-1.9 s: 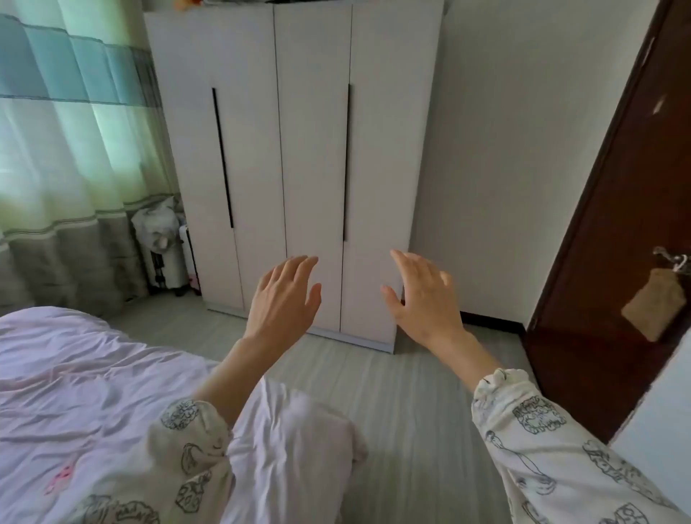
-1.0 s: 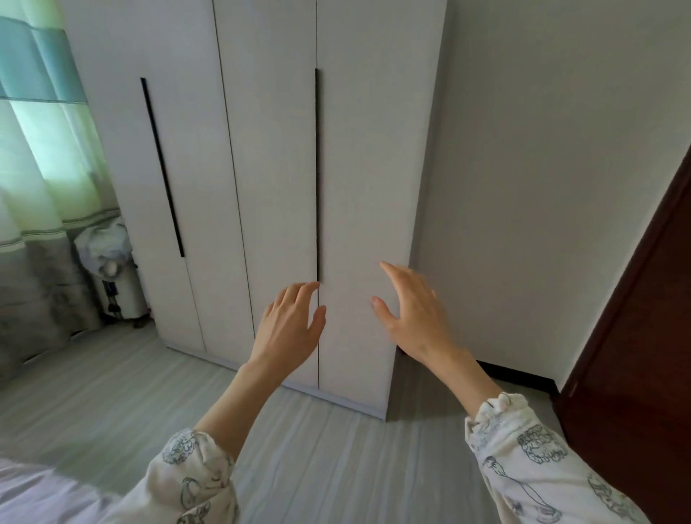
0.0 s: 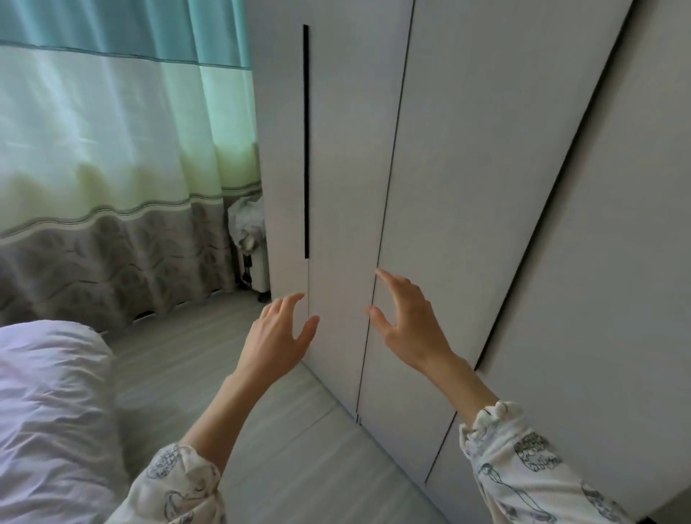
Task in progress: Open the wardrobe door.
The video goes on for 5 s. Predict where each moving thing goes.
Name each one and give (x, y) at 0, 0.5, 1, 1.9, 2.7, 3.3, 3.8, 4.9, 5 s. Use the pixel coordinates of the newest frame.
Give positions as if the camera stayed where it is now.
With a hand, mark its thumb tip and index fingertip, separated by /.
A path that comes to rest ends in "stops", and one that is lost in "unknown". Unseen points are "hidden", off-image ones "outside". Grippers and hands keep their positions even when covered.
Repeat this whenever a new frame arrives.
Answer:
wardrobe door with long black handle: (282, 189) (282, 189) (282, 189) (282, 124) (249, 127) (203, 114) (178, 118) (203, 90) (203, 90)
left hand: (316, 314)/(300, 289) (280, 239)/(272, 227) (267, 199)/(265, 193) (305, 158)/(308, 144) (255, 156)/(262, 146) (208, 156)/(211, 142) (165, 153)/(174, 138) (285, 146)/(292, 142) (296, 141)/(302, 135)
right hand: (367, 303)/(375, 266) (313, 227)/(316, 207) (301, 186)/(305, 171) (327, 166)/(325, 137) (300, 161)/(312, 147) (221, 159)/(220, 153) (175, 156)/(181, 150) (300, 150)/(307, 132) (309, 150)/(315, 129)

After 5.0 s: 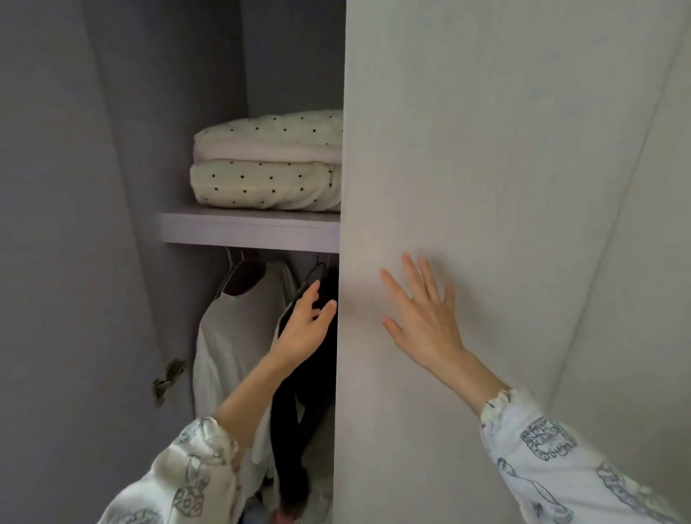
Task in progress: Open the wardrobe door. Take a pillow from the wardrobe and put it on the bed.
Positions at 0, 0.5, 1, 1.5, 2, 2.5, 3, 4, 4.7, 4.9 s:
plain light wardrobe door without handle: (470, 259) (463, 253) (446, 330) (548, 422) outside outside stops
cream polka-dot pillow with pink underside: (286, 137) (286, 137) (286, 137) (286, 137) (286, 137) (286, 137) (286, 137) (355, 136) (361, 126) (360, 126)
left hand: (333, 301)/(317, 279) (339, 289)/(351, 260) (327, 353)/(357, 306) (402, 495)/(464, 405) outside outside (426, 423)/(456, 404) (352, 150)/(352, 113) (350, 150)/(354, 100) (350, 135)/(348, 109)
right hand: (385, 317)/(384, 269) (387, 313)/(395, 265) (348, 388)/(395, 323) outside/(477, 434) outside outside (567, 452)/(537, 413) (375, 142)/(383, 101) (377, 137)/(382, 92) (386, 145)/(377, 92)

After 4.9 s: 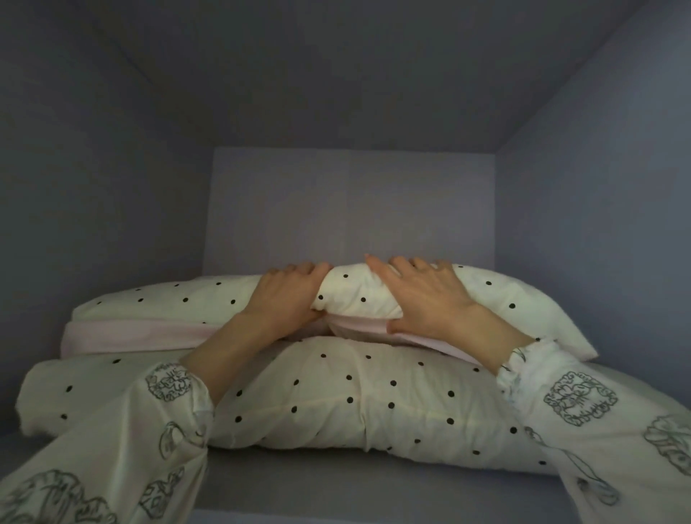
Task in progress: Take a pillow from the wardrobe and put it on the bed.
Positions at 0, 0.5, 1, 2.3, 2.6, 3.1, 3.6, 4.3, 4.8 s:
cream polka-dot pillow with pink underside: (343, 297) (344, 258) (359, 303) (350, 386) (347, 407) (345, 410) (360, 476) (376, 477) (363, 481)
left hand: (328, 307)/(326, 270) (297, 259)/(327, 223) (294, 334)/(341, 270) (298, 417)/(324, 324) (341, 362)/(342, 284) (293, 487)/(271, 395) outside/(223, 519) (292, 459)/(238, 356) (289, 469)/(227, 362)
right hand: (384, 324)/(368, 253) (424, 264)/(399, 227) (566, 358)/(506, 275) (400, 495)/(434, 404) (418, 512)/(443, 423) (432, 510)/(441, 422) (422, 493)/(429, 410) outside outside

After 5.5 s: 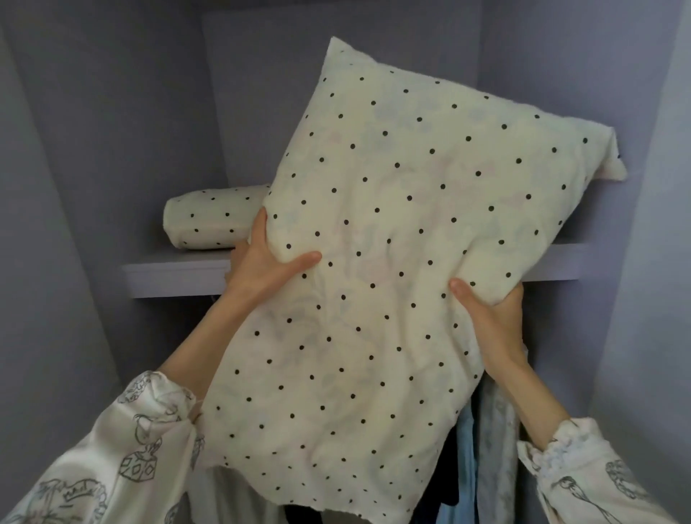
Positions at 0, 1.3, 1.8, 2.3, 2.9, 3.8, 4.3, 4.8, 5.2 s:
cream polka-dot pillow with pink underside: (383, 276) outside hidden hidden hidden hidden hidden hidden hidden
left hand: (321, 251)/(265, 207) outside unknown

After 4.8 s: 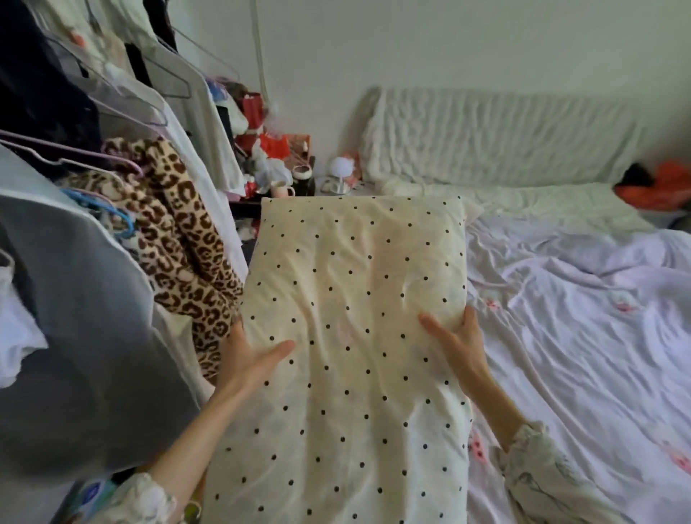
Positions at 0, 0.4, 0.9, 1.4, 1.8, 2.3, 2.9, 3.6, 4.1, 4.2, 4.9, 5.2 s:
cream polka-dot pillow with pink underside: (351, 351) (371, 234) (367, 174) (378, 131) (407, 112) (433, 111) (436, 134) (435, 166) (443, 148) (445, 144) (437, 157) (435, 150)
left hand: (295, 340)/(246, 308) (329, 231)/(294, 214) (340, 173)/(318, 165) (361, 127)/(347, 120) (393, 105)/(381, 98) (430, 114)/(421, 109) (438, 145)/(436, 144) (438, 170)/(435, 172) (444, 155)/(444, 152) (447, 148)/(446, 149) (423, 159)/(419, 155) (423, 157)/(424, 149)
right hand: (420, 312)/(446, 301) (421, 212)/(440, 208) (404, 162)/(419, 160) (413, 128)/(427, 131) (441, 113)/(451, 120) (464, 128)/(472, 139) (455, 167)/(465, 177) (444, 196)/(452, 207) (445, 184)/(450, 191) (446, 180)/(452, 187) (428, 179)/(433, 195) (426, 177)/(428, 187)

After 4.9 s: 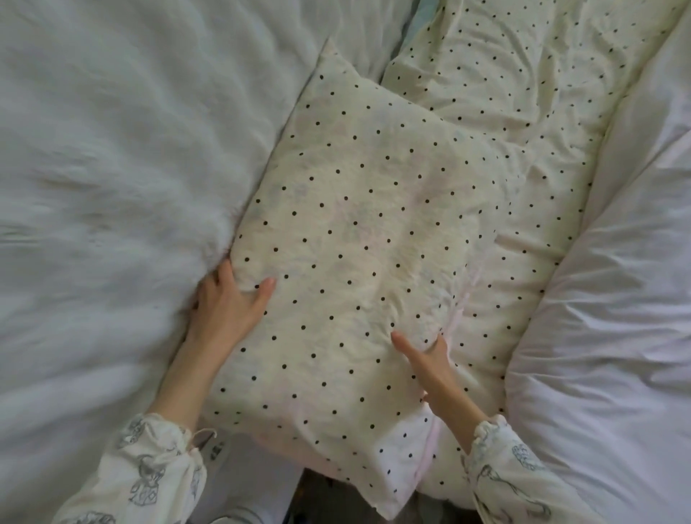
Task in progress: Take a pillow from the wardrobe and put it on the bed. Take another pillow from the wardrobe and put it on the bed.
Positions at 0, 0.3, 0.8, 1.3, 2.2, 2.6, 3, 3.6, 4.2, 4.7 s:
cream polka-dot pillow with pink underside: (351, 276) (336, 287) (334, 287) (344, 292) outside hidden hidden hidden hidden hidden
left hand: (271, 278)/(225, 259) (279, 291)/(227, 250) (336, 337)/(327, 292) (359, 374)/(358, 331) outside unknown
right hand: (390, 329)/(424, 323) (387, 339)/(404, 331) (361, 360)/(380, 309) (384, 371)/(383, 322) outside unknown

